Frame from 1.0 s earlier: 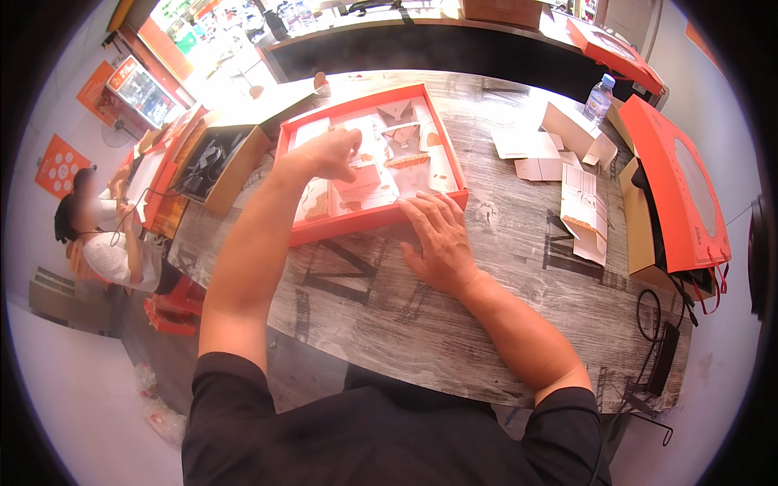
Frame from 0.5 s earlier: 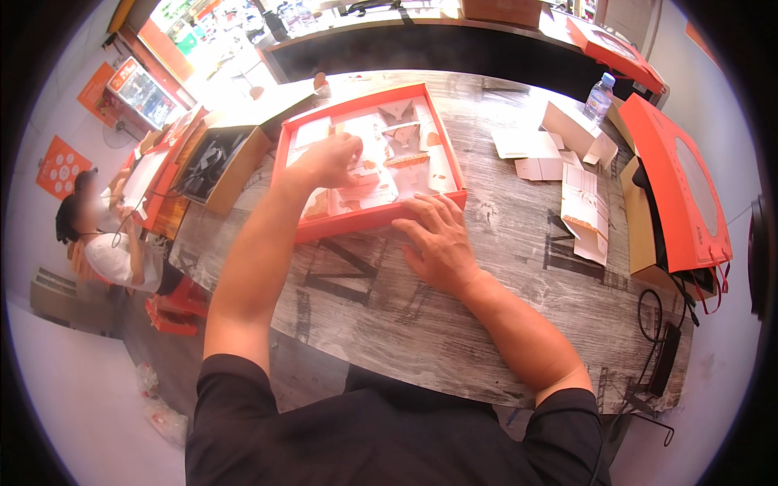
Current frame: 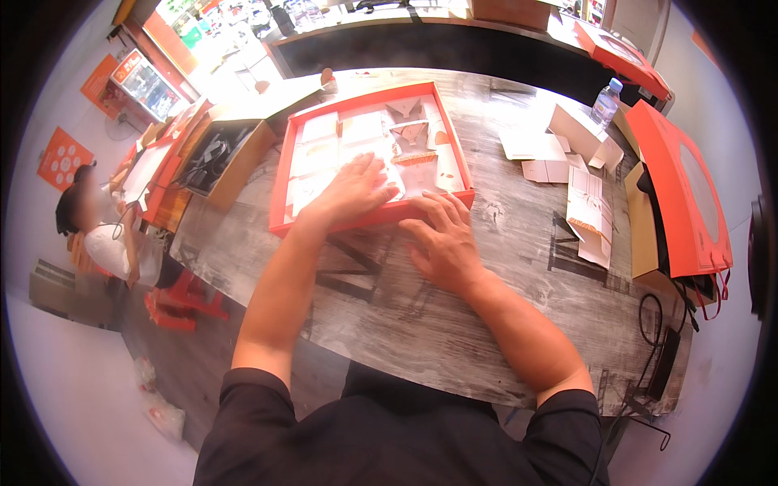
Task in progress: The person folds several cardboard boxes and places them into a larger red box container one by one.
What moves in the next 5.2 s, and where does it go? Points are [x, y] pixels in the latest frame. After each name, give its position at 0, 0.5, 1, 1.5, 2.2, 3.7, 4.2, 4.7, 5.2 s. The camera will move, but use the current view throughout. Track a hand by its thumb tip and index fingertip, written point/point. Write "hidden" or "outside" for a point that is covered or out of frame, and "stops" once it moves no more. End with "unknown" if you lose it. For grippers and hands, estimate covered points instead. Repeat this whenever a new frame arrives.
white patterned carton with open flaps: [585, 135] [585, 135] [585, 135] [585, 135] [578, 129] [332, 241] [340, 231] [349, 249] [356, 247]
left hand: [393, 189]/[377, 160] [383, 187]/[371, 157] [433, 228]/[432, 219] [423, 232]/[425, 209] [428, 239]/[422, 232] [342, 209]/[405, 196] [337, 207]/[363, 166] [369, 206]/[389, 202] [372, 203]/[380, 202]
right hand: [414, 247]/[406, 226] [410, 240]/[406, 219] [487, 176]/[492, 174] [504, 186]/[519, 165] [584, 143]/[603, 121] [410, 209]/[404, 177] [422, 196]/[412, 171] [418, 199]/[408, 193] [419, 202]/[419, 197]

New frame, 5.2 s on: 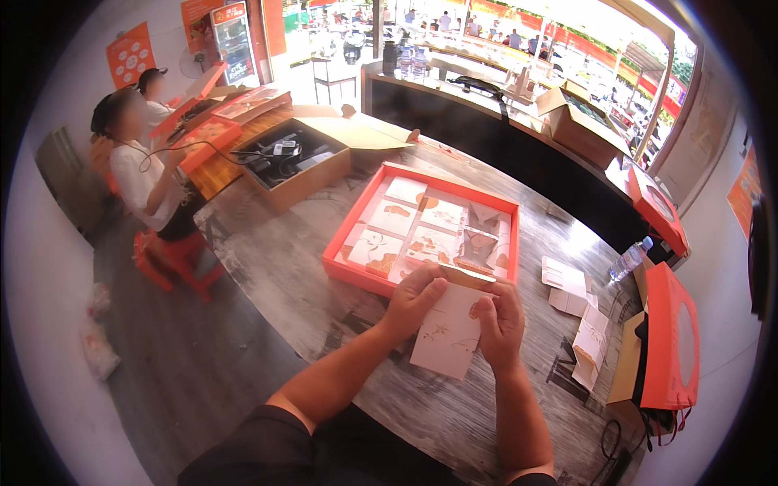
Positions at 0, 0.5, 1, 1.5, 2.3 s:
left hand: [441, 282]/[444, 283] [436, 279]/[444, 270] [441, 289]/[448, 280] [440, 294]/[450, 288] [458, 308]/[465, 295]

